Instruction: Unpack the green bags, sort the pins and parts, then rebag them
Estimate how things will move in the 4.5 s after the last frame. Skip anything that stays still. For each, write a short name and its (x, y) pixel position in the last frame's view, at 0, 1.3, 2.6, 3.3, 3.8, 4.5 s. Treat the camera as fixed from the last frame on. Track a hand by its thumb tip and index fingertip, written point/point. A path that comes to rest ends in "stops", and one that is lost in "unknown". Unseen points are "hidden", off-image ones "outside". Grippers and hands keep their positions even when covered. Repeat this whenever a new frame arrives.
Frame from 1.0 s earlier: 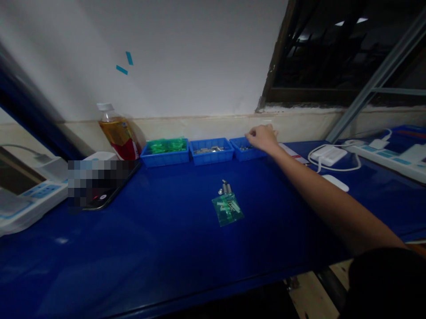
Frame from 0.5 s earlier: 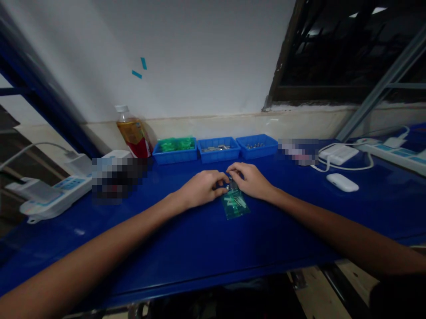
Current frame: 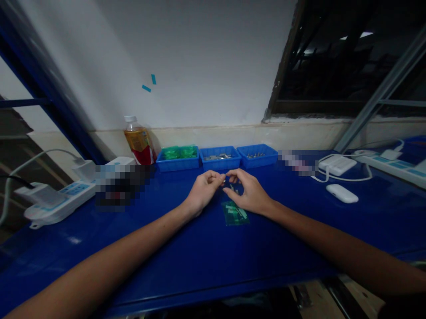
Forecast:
small metal pin: (224, 179) (235, 178) (233, 185) (230, 183) (232, 183) (261, 149)
left hand: (226, 175)/(222, 182) (231, 166)/(232, 176) (230, 173)/(225, 178) (225, 170)/(226, 170) (226, 171)/(228, 172) (234, 197)/(235, 187)
right hand: (226, 188)/(225, 178) (235, 168)/(232, 167) (229, 176)/(228, 176) (225, 174)/(225, 177) (228, 172)/(228, 178) (255, 144)/(257, 147)

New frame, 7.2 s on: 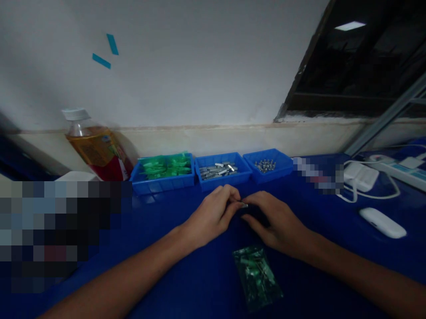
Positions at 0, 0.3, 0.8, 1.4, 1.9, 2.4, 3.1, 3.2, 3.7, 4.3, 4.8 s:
blue plastic tray: (222, 170) (222, 170) (222, 170) (219, 173) (217, 176) (227, 182) (228, 181) (228, 181) (228, 181) (227, 181) (234, 181)
metal sleeve: (244, 205) (243, 207) (242, 196) hidden hidden hidden hidden hidden hidden hidden hidden
batch of metal sleeves: (218, 169) (218, 169) (218, 169) (218, 169) (217, 175) (228, 182) (227, 182) (227, 182) (229, 183) (227, 188) hidden
left hand: (240, 204)/(240, 203) (241, 212)/(245, 206) (241, 199)/(239, 203) (249, 234)/(250, 227) (245, 218)/(246, 217) (220, 179)/(216, 165) (221, 185)/(220, 171) (221, 185)/(218, 169) (218, 183)/(222, 182) (218, 184)/(224, 183) (218, 188)/(223, 177)
right hand: (247, 219)/(243, 211) (248, 212)/(247, 211) (246, 200)/(242, 197) (214, 161)/(211, 158) (226, 192)/(225, 189) (229, 204)/(231, 206) (231, 205)/(232, 206) (230, 206)/(232, 206) (229, 205)/(231, 204) (232, 196)/(230, 182) (221, 170)/(231, 162)

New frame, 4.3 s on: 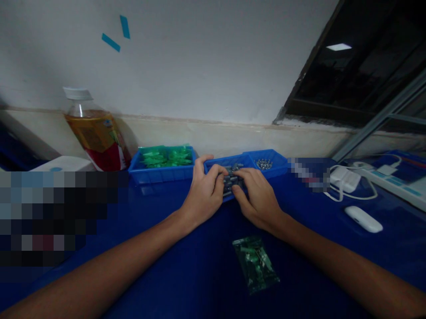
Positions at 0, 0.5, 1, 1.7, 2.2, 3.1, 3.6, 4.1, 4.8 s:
blue plastic tray: (230, 173) (236, 173) (231, 171) (229, 163) (227, 154) (223, 153) (225, 159) stops
blue plastic tray: (268, 162) (268, 162) (268, 162) (268, 162) (268, 162) (266, 164) (281, 170) (285, 168) (286, 173)
batch of metal sleeves: (231, 178) hidden hidden (242, 218) (244, 218) (244, 218) (244, 218) (247, 224) (245, 239)
batch of small metal pins: (264, 164) (264, 164) (264, 164) (264, 164) (264, 164) (263, 164) (275, 170) (270, 176) (270, 178)
left hand: (220, 175)/(226, 175) (222, 179)/(227, 167) (244, 192)/(236, 164) (226, 179)/(230, 162) (223, 171)/(230, 154) (209, 143)/(207, 136) (213, 147)/(210, 143) (250, 193)/(240, 183) (248, 207)/(245, 195)
right hand: (234, 187)/(232, 175) (223, 163)/(231, 157) (229, 164)/(228, 157) (232, 178)/(238, 166) (224, 185)/(222, 178) (279, 164)/(284, 158) (301, 167)/(299, 159) (315, 164)/(314, 150) (320, 172)/(320, 153)

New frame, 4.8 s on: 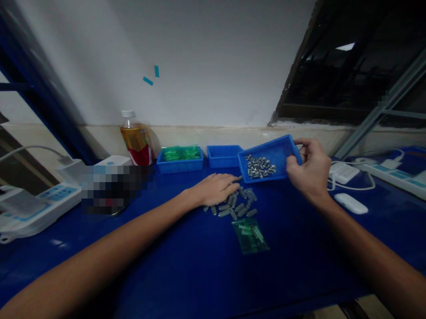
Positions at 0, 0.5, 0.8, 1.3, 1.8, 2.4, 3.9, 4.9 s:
blue plastic tray: (269, 160) (259, 163) (255, 164) (254, 165) (253, 165) (247, 165) hidden (258, 150)
batch of metal sleeves: (234, 204) (226, 200) stops
batch of small metal pins: (260, 167) (245, 174) (241, 174) (241, 174) (241, 174) (234, 178) (227, 196) (227, 196)
bunch of green bags: (184, 153) (184, 153) (184, 153) (184, 153) (184, 153) (184, 153) (184, 153) (191, 149)
left hand: (240, 185)/(240, 181) (227, 166)/(229, 174) (226, 168)/(228, 177) (226, 169)/(228, 179) (226, 169)/(228, 178) (220, 172)/(221, 181) (213, 158)/(213, 153) (189, 158)/(193, 150)
right hand: (293, 157)/(291, 143) (280, 161)/(281, 147) (275, 164)/(276, 150) (275, 165)/(275, 151) (275, 164)/(273, 152) (270, 168)/(268, 154) unknown

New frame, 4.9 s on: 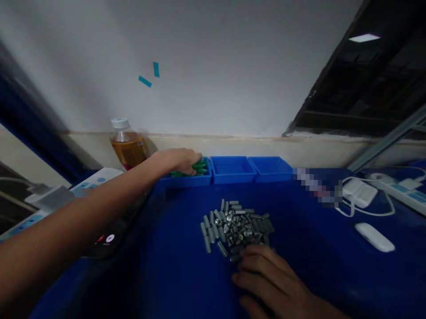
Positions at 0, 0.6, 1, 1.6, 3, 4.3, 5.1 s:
bunch of green bags: (198, 166) (199, 169) (201, 165) (243, 194) (272, 224) (269, 214) (261, 232)
bunch of green bags: hidden hidden hidden (187, 162) (187, 166) (223, 227) (223, 227)
small green bag: hidden hidden hidden hidden hidden (196, 169) (224, 168)
left hand: (194, 174)/(198, 163) (191, 173)/(202, 165) (194, 168)/(196, 165) (225, 196)/(230, 186) (180, 171)/(185, 162) (197, 161)/(195, 162) (218, 168)/(217, 166)
right hand: (244, 294)/(234, 284) (262, 252)/(251, 244) (266, 250)/(256, 245) (271, 234)/(272, 208) (272, 233)/(269, 212) (273, 220)/(270, 205) (272, 238)/(254, 210)

